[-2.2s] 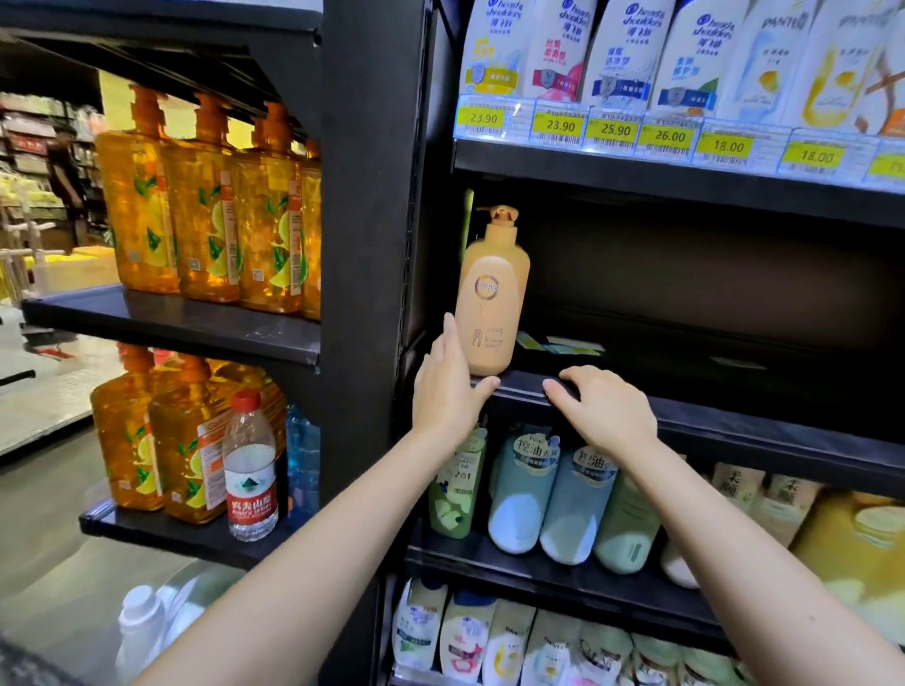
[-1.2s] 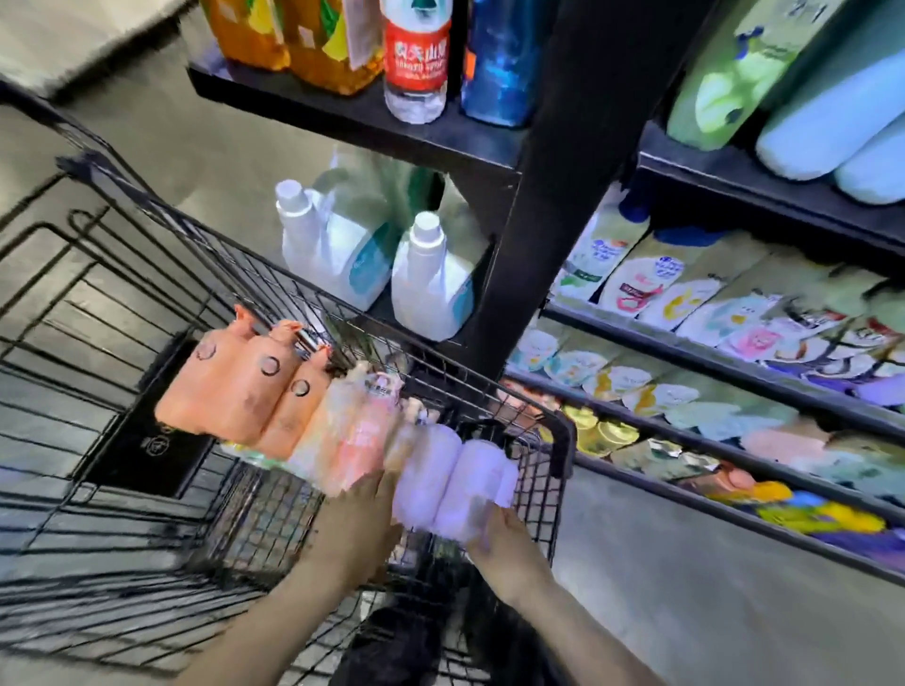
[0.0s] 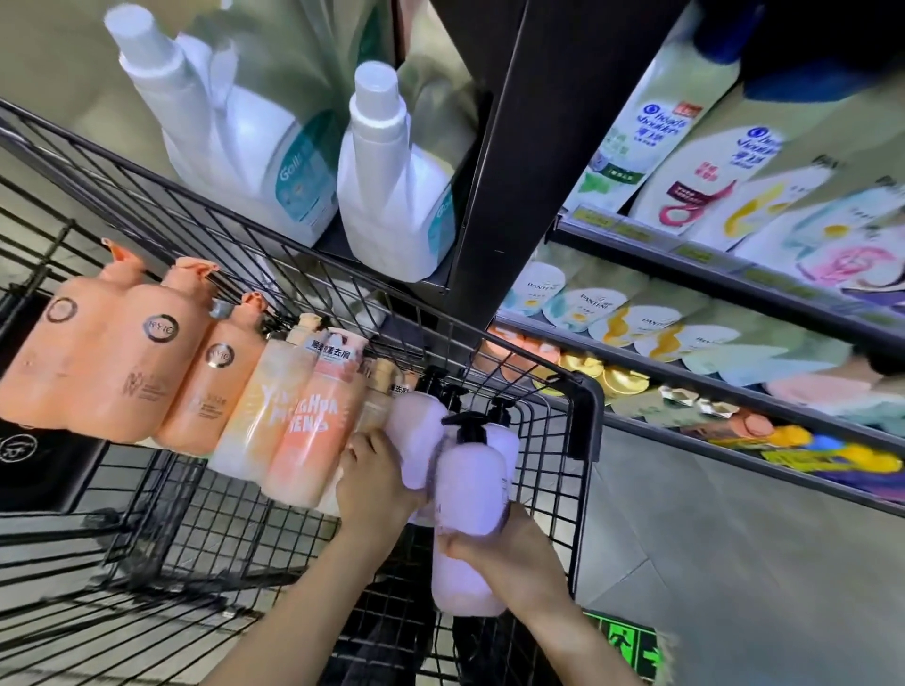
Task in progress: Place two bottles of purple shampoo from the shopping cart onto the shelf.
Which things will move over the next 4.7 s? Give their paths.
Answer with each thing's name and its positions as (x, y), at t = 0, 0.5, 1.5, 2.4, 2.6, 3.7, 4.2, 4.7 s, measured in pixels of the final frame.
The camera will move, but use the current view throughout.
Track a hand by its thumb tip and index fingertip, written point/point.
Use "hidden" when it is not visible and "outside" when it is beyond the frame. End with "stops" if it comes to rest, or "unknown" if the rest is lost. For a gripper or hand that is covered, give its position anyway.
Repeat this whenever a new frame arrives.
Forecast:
purple pump shampoo bottle: (414, 443) (479, 604) hidden hidden hidden hidden hidden hidden
purple pump shampoo bottle: (470, 526) (616, 651) hidden hidden hidden hidden hidden hidden
left hand: (431, 487)/(376, 442) (519, 644)/(462, 568) unknown
right hand: (441, 538)/(479, 517) outside/(581, 618) unknown

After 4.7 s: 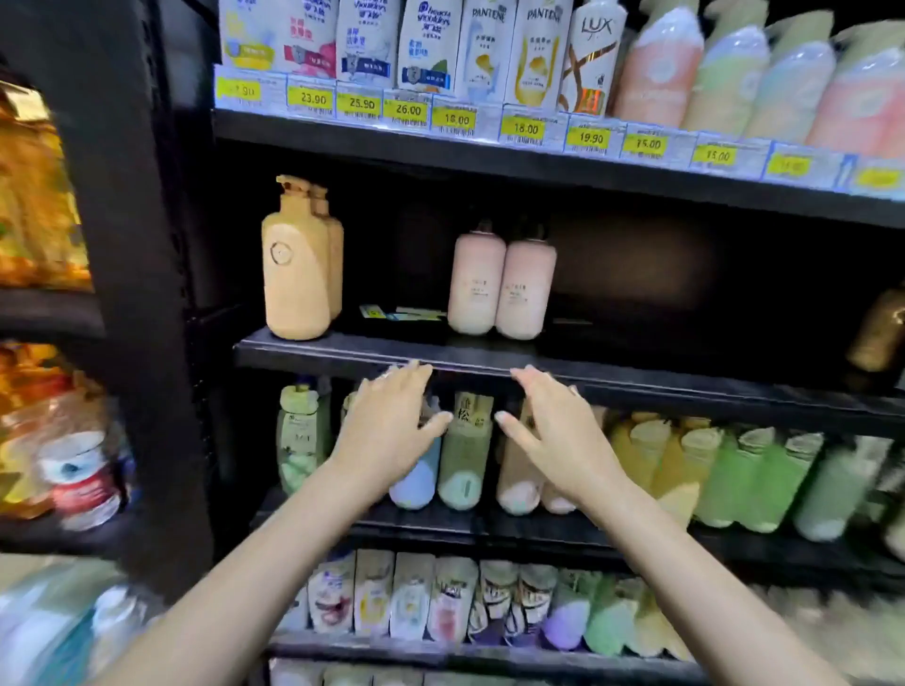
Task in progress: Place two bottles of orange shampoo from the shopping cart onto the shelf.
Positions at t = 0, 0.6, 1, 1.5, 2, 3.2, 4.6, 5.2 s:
orange pump shampoo bottle: hidden outside outside outside outside outside (333, 318) (362, 284)
orange pump shampoo bottle: hidden outside outside outside outside outside (422, 325) (422, 293)
left hand: (451, 405)/(428, 352) outside outside outside outside outside (357, 374)/(337, 331) (390, 334)/(346, 294)
right hand: (499, 410)/(514, 365) outside outside outside outside outside (403, 341)/(442, 312) (401, 309)/(446, 289)

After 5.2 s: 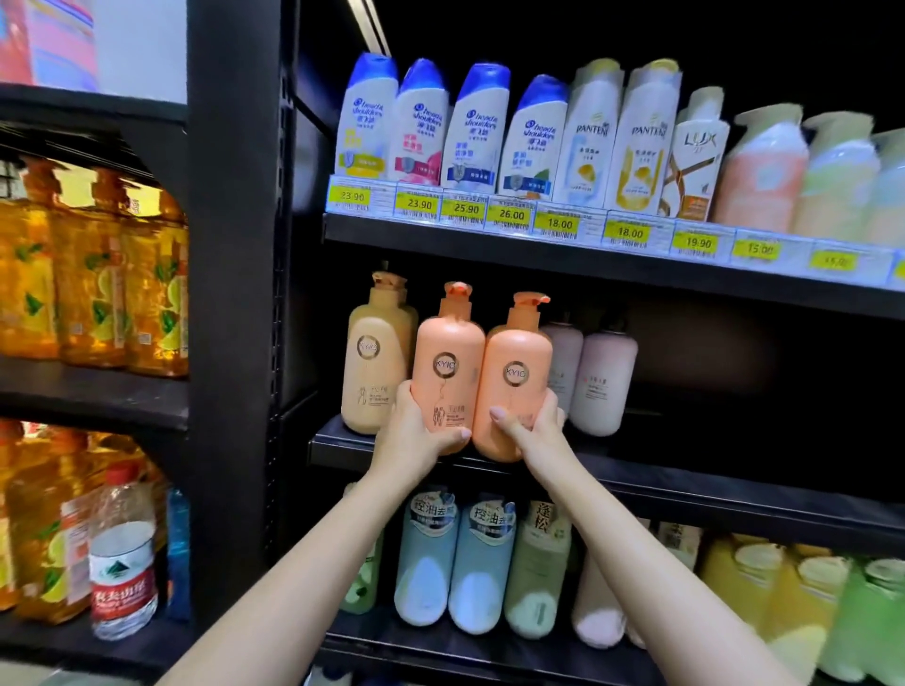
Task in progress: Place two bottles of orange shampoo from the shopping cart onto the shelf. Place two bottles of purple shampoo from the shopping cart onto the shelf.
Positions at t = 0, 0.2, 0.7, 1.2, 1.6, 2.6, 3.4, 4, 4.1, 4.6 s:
orange pump shampoo bottle: (447, 379) (450, 377) (450, 361) (449, 362) (450, 361) (443, 366) stops
orange pump shampoo bottle: (512, 392) (511, 384) (507, 374) (504, 374) (504, 372) (502, 362) stops
left hand: (475, 434)/(426, 386) (475, 427)/(426, 393) (464, 405)/(440, 410) (457, 407)/(440, 409) (452, 407)/(434, 404) outside unknown
right hand: (488, 408)/(528, 383) (493, 404)/(526, 404) (492, 391)/(505, 415) (495, 407)/(517, 413) (489, 402)/(527, 393) outside unknown

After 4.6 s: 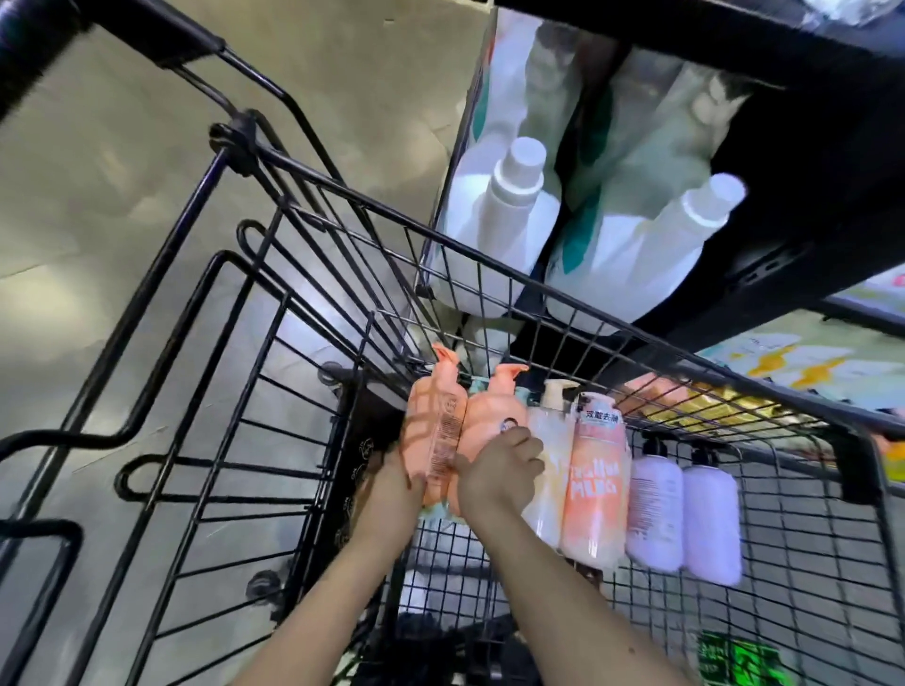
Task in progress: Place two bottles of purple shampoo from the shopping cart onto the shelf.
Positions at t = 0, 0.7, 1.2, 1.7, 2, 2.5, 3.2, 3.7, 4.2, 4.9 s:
orange pump shampoo bottle: (433, 431) (440, 430) (446, 449) (447, 458) (466, 510) outside hidden hidden hidden hidden
orange pump shampoo bottle: (488, 441) (499, 496) (502, 488) (505, 523) (572, 568) outside hidden hidden hidden hidden
left hand: (418, 471)/(411, 455) (462, 467)/(415, 454) (468, 483)/(417, 463) (466, 492)/(414, 466) (487, 513)/(463, 528) outside unknown
right hand: (450, 449)/(526, 431) (513, 492)/(528, 490) (463, 533)/(527, 511) (485, 535)/(506, 524) (595, 594)/(567, 588) unknown

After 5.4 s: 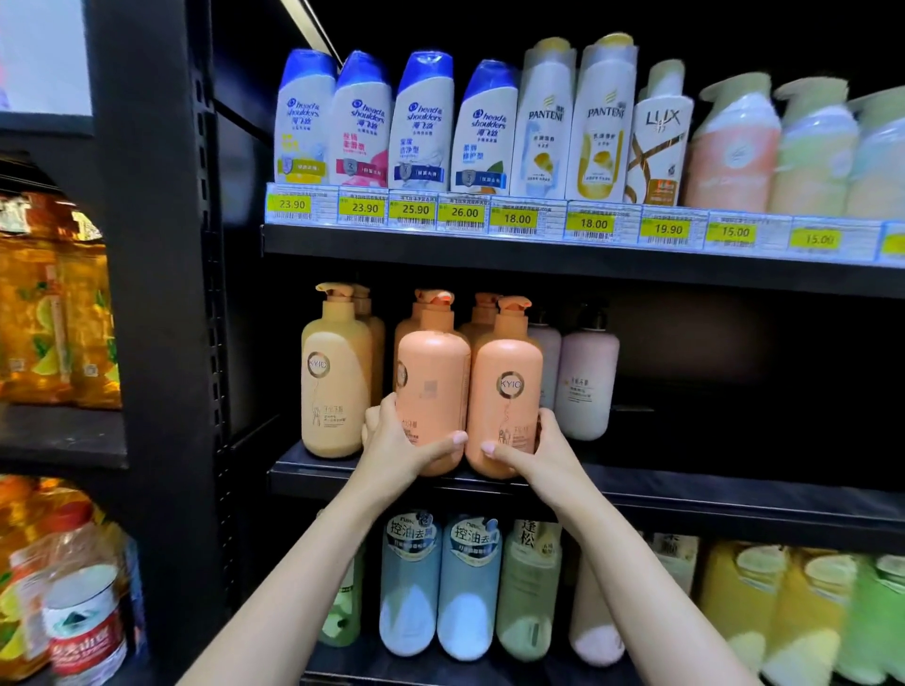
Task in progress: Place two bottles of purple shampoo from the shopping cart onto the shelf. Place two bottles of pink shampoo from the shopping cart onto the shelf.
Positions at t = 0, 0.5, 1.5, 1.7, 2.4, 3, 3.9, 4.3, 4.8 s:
orange pump shampoo bottle: (431, 399) (435, 401) (412, 389) (413, 388) (411, 399) stops
orange pump shampoo bottle: (505, 405) (507, 404) (481, 394) stops
left hand: (466, 436)/(413, 390) (458, 445)/(410, 391) (429, 430)/(377, 391) (427, 432)/(373, 390) outside/(280, 617) unknown
right hand: (482, 446)/(510, 414) (485, 447)/(510, 412) (460, 446)/(493, 432) (459, 445)/(493, 433) outside/(413, 614) unknown

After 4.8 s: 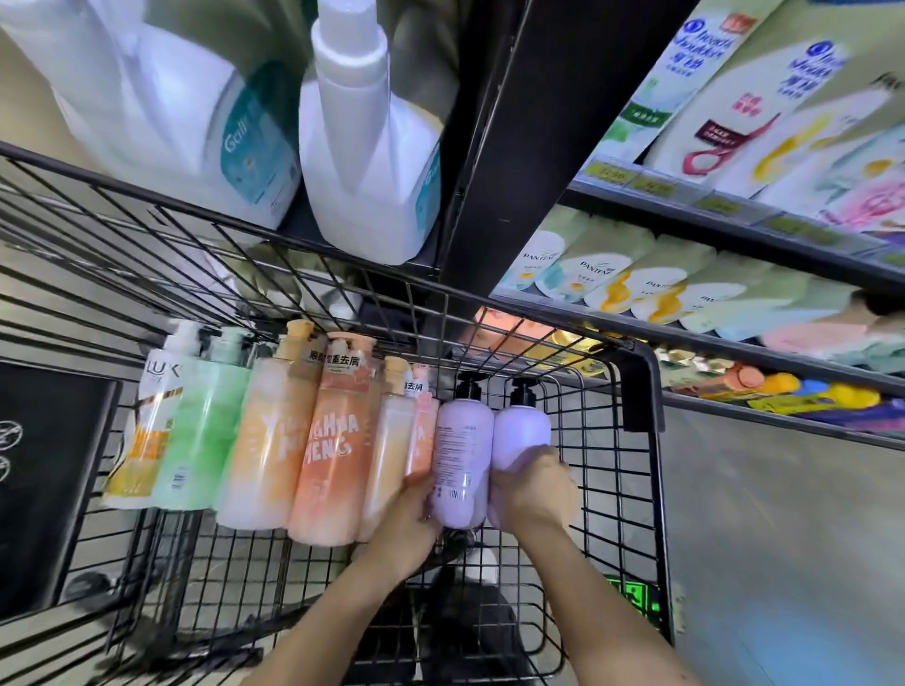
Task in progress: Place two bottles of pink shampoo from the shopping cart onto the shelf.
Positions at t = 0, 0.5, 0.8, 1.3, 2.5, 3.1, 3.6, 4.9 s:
purple pump shampoo bottle: (462, 463) (464, 465) (463, 467) (463, 468) (512, 505) hidden outside hidden
purple pump shampoo bottle: (519, 453) (515, 480) (521, 485) (515, 532) (786, 617) outside hidden hidden
left hand: (447, 510)/(463, 469) (448, 517)/(462, 478) (459, 517)/(464, 480) (453, 520)/(463, 491) (536, 512)/(524, 528) unknown
right hand: (495, 470)/(537, 469) (507, 414)/(538, 395) (492, 416)/(536, 399) (490, 534)/(534, 483) outside/(844, 589) unknown

